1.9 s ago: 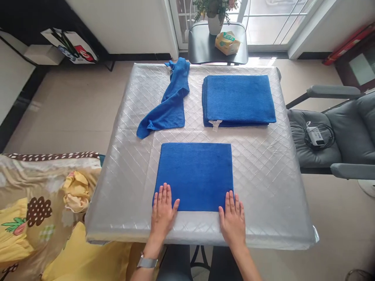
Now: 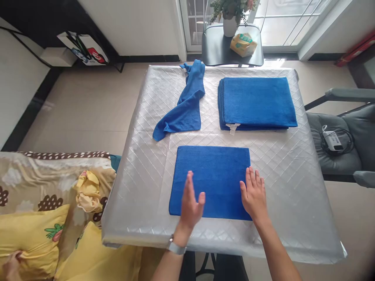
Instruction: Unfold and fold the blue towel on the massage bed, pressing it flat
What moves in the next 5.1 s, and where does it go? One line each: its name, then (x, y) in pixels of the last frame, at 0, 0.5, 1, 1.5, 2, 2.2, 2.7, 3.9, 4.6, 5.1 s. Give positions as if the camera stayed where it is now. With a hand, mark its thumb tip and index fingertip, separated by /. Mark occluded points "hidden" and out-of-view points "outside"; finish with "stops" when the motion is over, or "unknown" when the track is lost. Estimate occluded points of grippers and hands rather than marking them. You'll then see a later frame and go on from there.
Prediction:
left hand: (203, 192)/(191, 175) (247, 183)/(233, 162) (193, 175)/(180, 160) (250, 178)/(241, 155) (211, 162)/(199, 145) (186, 157)/(172, 143) (264, 172)/(252, 148) (194, 157)/(177, 140) (249, 163)/(235, 144) (207, 162)/(192, 144)
right hand: (242, 184)/(249, 169) (241, 182)/(247, 168) (241, 181)/(247, 167) (239, 165)/(244, 152) stops

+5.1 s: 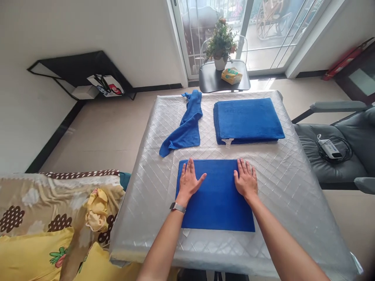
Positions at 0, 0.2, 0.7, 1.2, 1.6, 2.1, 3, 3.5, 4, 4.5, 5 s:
left hand: (205, 174)/(192, 158) (196, 172)/(182, 158) (209, 171)/(194, 156) (250, 187)/(237, 167) (215, 189)/(201, 173) (199, 200)/(185, 184) (190, 203)/(177, 190) (254, 233)/(243, 204) (200, 216)/(190, 200) (191, 220)/(181, 204) (238, 207)/(228, 187)
right hand: (236, 171)/(238, 159) (236, 171)/(238, 159) (235, 171)/(238, 159) (239, 186)/(241, 172) (239, 184)/(242, 171) (241, 193)/(245, 180) (240, 198)/(244, 185) (240, 218)/(243, 202) (240, 215)/(245, 201) (241, 213)/(245, 198) (239, 202)/(243, 189)

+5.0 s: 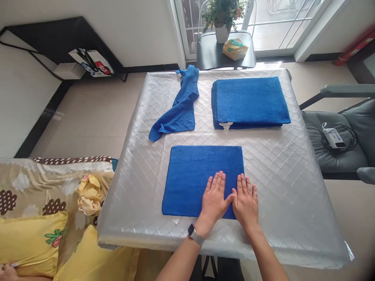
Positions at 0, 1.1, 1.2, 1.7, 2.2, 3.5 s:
left hand: (234, 195)/(224, 174) (243, 193)/(234, 170) (235, 186)/(226, 166) (179, 179)/(165, 166) (243, 177)/(237, 156) (187, 158)/(176, 145)
right hand: (235, 191)/(240, 177) (233, 177)/(238, 164) (233, 177)/(238, 163) (234, 176)/(238, 162) (232, 161)/(235, 147) (234, 159)/(237, 148)

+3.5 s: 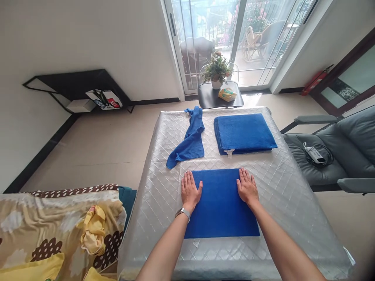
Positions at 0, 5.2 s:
blue towel: (218, 201) (293, 247)
left hand: (201, 182)/(191, 171) (227, 243)/(223, 239)

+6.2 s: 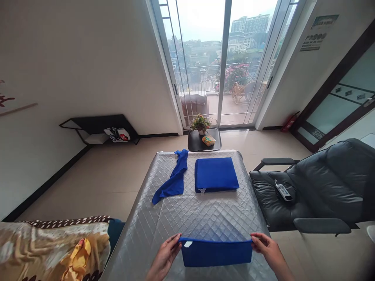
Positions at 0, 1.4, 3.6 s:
blue towel: (217, 252) (216, 174) (216, 175)
left hand: (179, 234)/(178, 233) (199, 185)/(196, 187) unknown
right hand: (251, 235)/(250, 236) (238, 185)/(237, 185) unknown

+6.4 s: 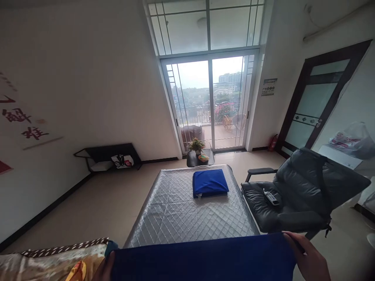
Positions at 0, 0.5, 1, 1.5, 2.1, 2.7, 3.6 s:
blue towel: (202, 259) (195, 259) (183, 259) (173, 245) (173, 254) (190, 241) (192, 226)
right hand: (286, 238)/(284, 235) (270, 230)/(269, 227) (249, 228)/(251, 224) (244, 226)/(250, 224) (240, 223)/(247, 223) (225, 209)/(228, 214) (200, 212)/(199, 207)

